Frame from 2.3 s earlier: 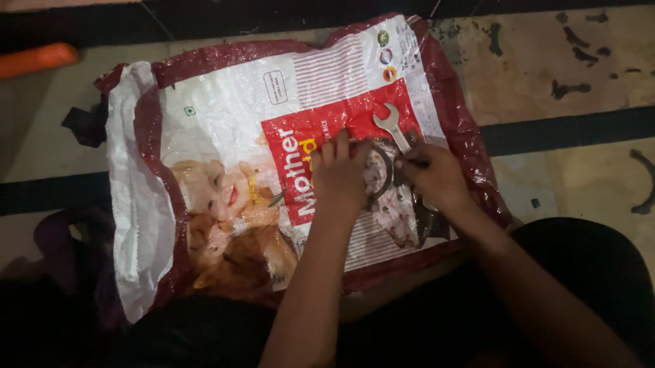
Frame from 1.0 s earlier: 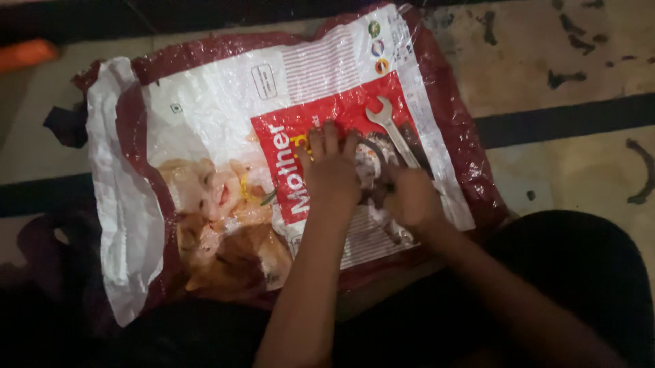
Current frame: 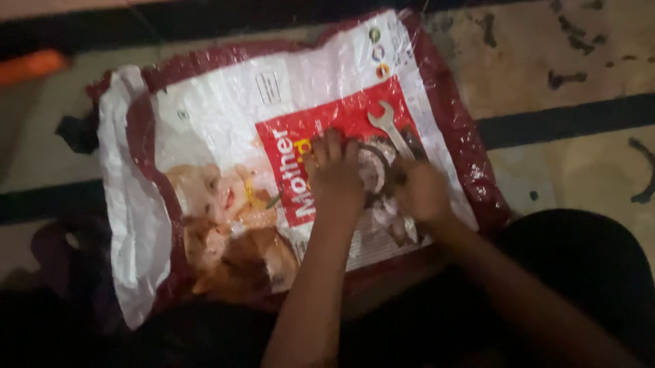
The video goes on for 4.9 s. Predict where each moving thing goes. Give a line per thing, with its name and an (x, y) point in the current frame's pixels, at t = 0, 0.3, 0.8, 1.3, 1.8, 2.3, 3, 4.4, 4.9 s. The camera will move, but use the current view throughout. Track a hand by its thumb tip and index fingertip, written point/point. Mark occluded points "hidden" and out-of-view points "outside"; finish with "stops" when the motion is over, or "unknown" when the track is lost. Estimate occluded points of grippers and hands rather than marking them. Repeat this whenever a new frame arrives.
dark metal ring: (361, 170) (365, 177) (355, 170) (354, 170) (354, 170) (356, 163) (358, 172) (360, 155) (344, 167)
small black sandpaper piece: (395, 179) (420, 156) (402, 157) (385, 179) (391, 172) (390, 156) (384, 183) (418, 143) (416, 145)
left hand: (352, 178)/(349, 142) (356, 174)/(347, 142) (376, 191)/(353, 131) (376, 207)/(352, 132) (354, 178)/(353, 132) (359, 178)/(352, 131) (355, 177)/(355, 133) (361, 170)/(336, 114) (370, 179)/(318, 133)
right hand: (384, 183)/(391, 178) (400, 155)/(405, 154) (385, 159)/(388, 152) (377, 182)/(385, 172) (381, 174)/(393, 172) (381, 168)/(394, 166) (382, 175)/(390, 168) (400, 139)/(406, 137) (401, 141)/(407, 140)

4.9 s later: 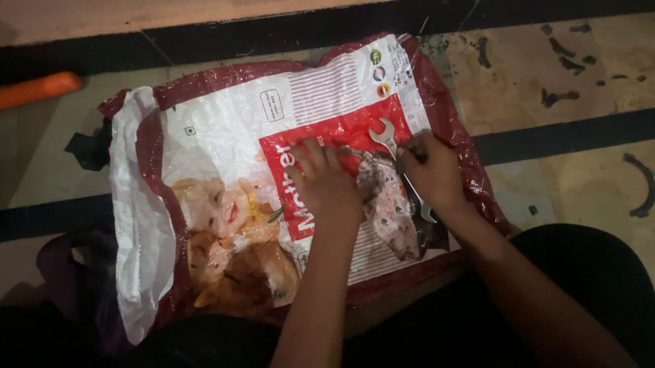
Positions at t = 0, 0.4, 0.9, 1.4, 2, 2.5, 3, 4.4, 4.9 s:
dark metal ring: (346, 176) (349, 174) (347, 173) (345, 173) (350, 176) (336, 159) (331, 171) (338, 169) (339, 166)
small black sandpaper piece: (417, 154) (414, 153) (413, 154) (384, 177) (399, 210) (391, 231) stops
left hand: (371, 188)/(320, 142) (351, 187)/(344, 136) (363, 177)/(336, 123) (351, 183)/(349, 145) (353, 181)/(350, 145) (333, 139)/(336, 124) (355, 164)/(297, 116) (342, 179)/(344, 133) (358, 194)/(344, 136)
right hand: (402, 150)/(408, 150) (398, 151)/(406, 146) (398, 153)/(407, 151) (374, 177)/(382, 174) (393, 224)/(393, 215) (404, 169)/(413, 161) (399, 172)/(409, 154) (406, 172)/(409, 160) (396, 170)/(398, 178)

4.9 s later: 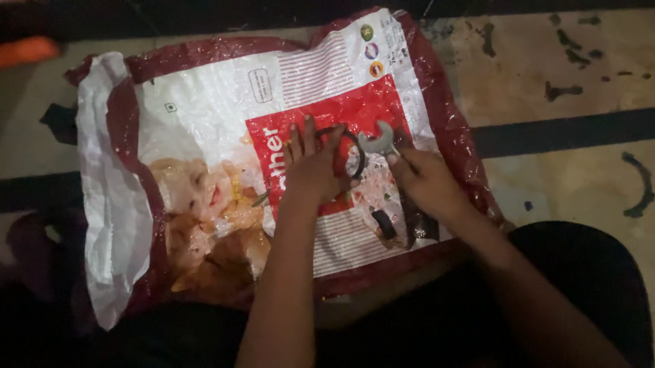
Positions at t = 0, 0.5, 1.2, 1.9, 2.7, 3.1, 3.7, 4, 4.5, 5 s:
silver open-ended wrench: (417, 168) (416, 175) (417, 191) (419, 189) (425, 181) (423, 174) (424, 161) (421, 164) (445, 160) (448, 167)
dark metal ring: (337, 157) (338, 160) (341, 162) (343, 157) (339, 163) (340, 161) (342, 163) (336, 149) (297, 160) (313, 187)
left hand: (354, 187)/(343, 128) (358, 188)/(344, 128) (356, 186)/(344, 126) (360, 184)/(344, 122) (364, 188)/(340, 124) (362, 187)/(342, 126) (356, 187)/(341, 123) (359, 175)/(317, 124) (327, 170)/(271, 142) (345, 204)/(284, 160)
right hand: (394, 163)/(396, 172) (395, 171)/(404, 176) (393, 186)/(403, 184) (394, 180)/(407, 182) (397, 176)/(411, 174) (395, 171)/(416, 175) (405, 152)/(414, 154) (405, 149)/(416, 157) (427, 151)/(437, 157) (431, 164)/(441, 166)

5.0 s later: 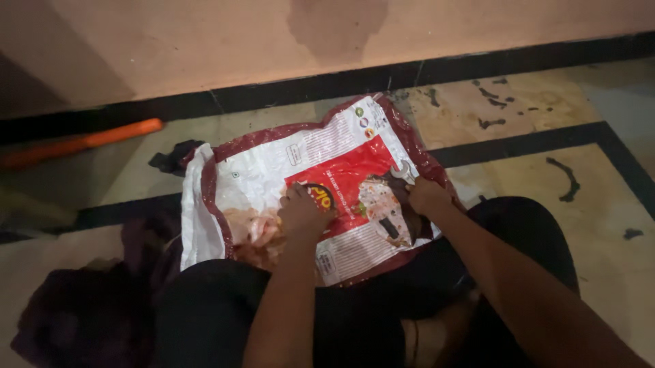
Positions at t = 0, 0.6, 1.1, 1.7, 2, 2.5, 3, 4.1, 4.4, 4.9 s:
silver open-ended wrench: (421, 189) (414, 189) (384, 184) (389, 192) (390, 194) (393, 189) (384, 179) (384, 176) (389, 192) (389, 192)
dark metal ring: (314, 201) (335, 190) (329, 194) (329, 185) stops
left hand: (338, 213)/(293, 184) (344, 218)/(327, 170) (345, 213)/(334, 173) (346, 205)/(329, 163) stops
right hand: (407, 188)/(416, 190) (399, 188)/(408, 187) (370, 179)/(377, 176) (370, 188)/(375, 188) (370, 190)/(382, 181) (370, 190)/(381, 188) (363, 179)/(370, 185) (370, 169)/(373, 168) (366, 189)/(374, 192) (368, 190)/(375, 194)

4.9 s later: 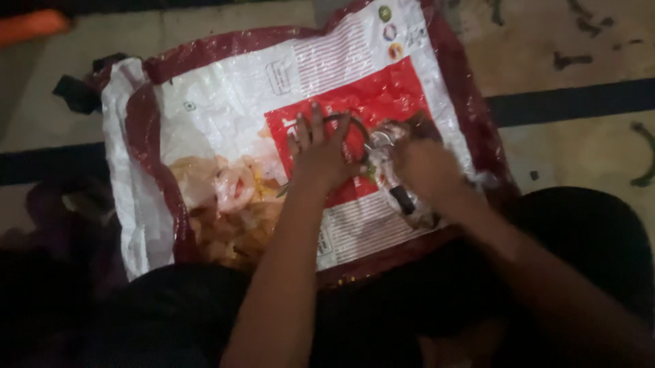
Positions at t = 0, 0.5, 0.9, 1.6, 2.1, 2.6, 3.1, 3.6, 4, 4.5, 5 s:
silver open-ended wrench: (423, 162) (417, 146) (416, 140) (419, 147) (426, 167) (421, 142) (424, 135) (411, 180) (410, 183) (425, 169) (420, 143)
right hand: (393, 156)/(401, 161) (392, 140)/(392, 140) (390, 128)/(388, 146) (393, 139)/(385, 133) (394, 153)/(404, 156) (400, 131)/(394, 120) (406, 126)/(405, 132) (384, 151)/(396, 155) (387, 164)/(391, 166) (395, 157)/(399, 161) (400, 139)/(404, 139)

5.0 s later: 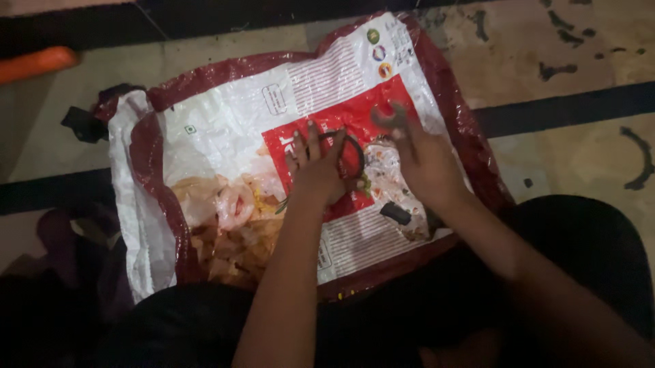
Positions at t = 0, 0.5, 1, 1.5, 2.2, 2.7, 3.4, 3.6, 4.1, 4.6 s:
silver open-ended wrench: (416, 150) (413, 151) (416, 161) (414, 191) (408, 190) (429, 149) (409, 188) (414, 147) (410, 173) (405, 184)
left hand: (362, 187)/(340, 128) (362, 188)/(343, 129) (363, 191)/(344, 129) (361, 187)/(342, 128) (361, 188)/(341, 129) (357, 192)/(338, 122) (350, 187)/(331, 125) stops
right hand: (395, 147)/(400, 147) (393, 152)/(397, 156) (386, 155)/(396, 167) (380, 173)/(389, 178) (380, 169)/(382, 164) (410, 133)/(410, 125) (385, 174)/(389, 174) (389, 141)/(389, 145) (380, 164)/(384, 164) (378, 161)/(386, 169)

